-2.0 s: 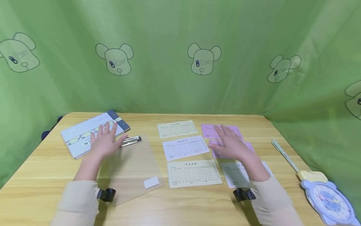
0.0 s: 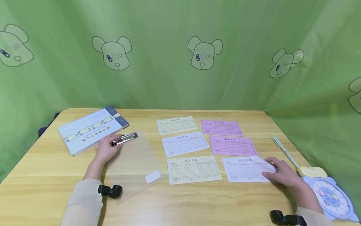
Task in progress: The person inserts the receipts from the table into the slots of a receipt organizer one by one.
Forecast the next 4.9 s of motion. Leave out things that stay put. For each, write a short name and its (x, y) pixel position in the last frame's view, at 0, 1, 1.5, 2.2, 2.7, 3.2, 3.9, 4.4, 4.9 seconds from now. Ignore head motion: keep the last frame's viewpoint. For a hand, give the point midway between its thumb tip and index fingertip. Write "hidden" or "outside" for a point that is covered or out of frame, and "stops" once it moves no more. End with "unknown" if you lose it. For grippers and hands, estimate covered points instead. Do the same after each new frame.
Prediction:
white paper receipt: (249, 169) (252, 156) (219, 141) (164, 145) (141, 155) (131, 155) (130, 155) (128, 152) (128, 151)
left hand: (131, 139) (132, 138) (133, 138) (133, 137) (133, 136) (134, 136) (138, 136) stops
right hand: (269, 166) (279, 154) (247, 139) (194, 139) (171, 146) (160, 149) (158, 148) (155, 146) (155, 146)

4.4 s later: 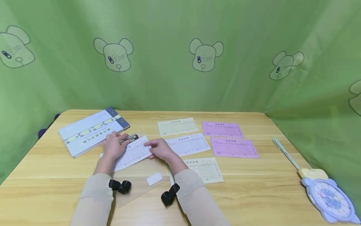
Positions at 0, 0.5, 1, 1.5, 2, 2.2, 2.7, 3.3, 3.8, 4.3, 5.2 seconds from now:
right hand: (156, 148) (156, 147) (155, 146) (157, 144) (160, 144) (162, 143) (157, 143) (155, 141) (154, 141) (160, 142) (200, 144)

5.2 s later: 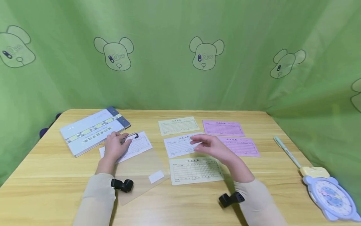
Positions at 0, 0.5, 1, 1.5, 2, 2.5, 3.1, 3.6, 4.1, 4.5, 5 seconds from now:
pale yellow paper receipt: (196, 170) (196, 170) (197, 169) (196, 168) (196, 171) (196, 169) (203, 162) (190, 150) (159, 149) (142, 154) (133, 154)
clear clipboard with metal clip: (139, 166) (138, 166) (138, 166) (138, 166) (138, 166) (138, 166) (139, 166) (139, 166) (138, 169) (140, 174) (139, 168)
right hand: (201, 143) (222, 152) (221, 162) (222, 165) (224, 164) (223, 153) (233, 152) (221, 143) (188, 142) (173, 144) (163, 146)

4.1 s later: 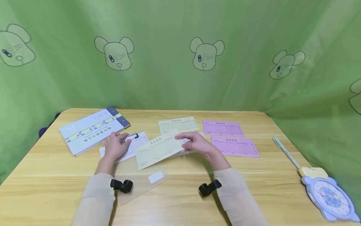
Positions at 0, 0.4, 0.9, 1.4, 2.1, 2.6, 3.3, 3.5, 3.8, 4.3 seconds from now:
pale yellow paper receipt: (160, 149) (143, 154) (133, 153) (130, 152) (130, 152) (130, 151) (130, 149) (129, 148) stops
right hand: (188, 141) (173, 144) (163, 146) (159, 146) (159, 145) (159, 145) (158, 144) stops

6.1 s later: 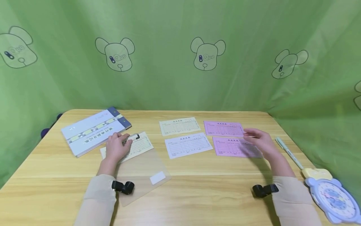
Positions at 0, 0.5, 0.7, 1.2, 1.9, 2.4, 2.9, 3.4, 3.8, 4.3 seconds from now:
pink paper receipt: (236, 147) (236, 147) (236, 147) (236, 147) (238, 147) (242, 145) (224, 136) (185, 136) (165, 145) (146, 151)
right hand: (251, 133) (264, 141) (264, 142) (259, 145) (264, 146) (268, 145) (250, 135) (215, 133) (194, 138) (175, 144)

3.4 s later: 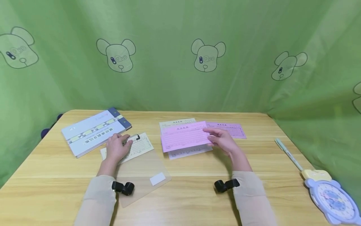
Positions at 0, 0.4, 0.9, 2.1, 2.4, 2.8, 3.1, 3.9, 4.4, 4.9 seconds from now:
pink paper receipt: (186, 136) (165, 146) (146, 152) (132, 153) (132, 153) (132, 152) (132, 151) (131, 148) stops
right hand: (215, 134) (194, 139) (175, 145) (160, 147) (160, 147) (159, 146) (159, 145) (158, 143) (157, 143) (164, 143)

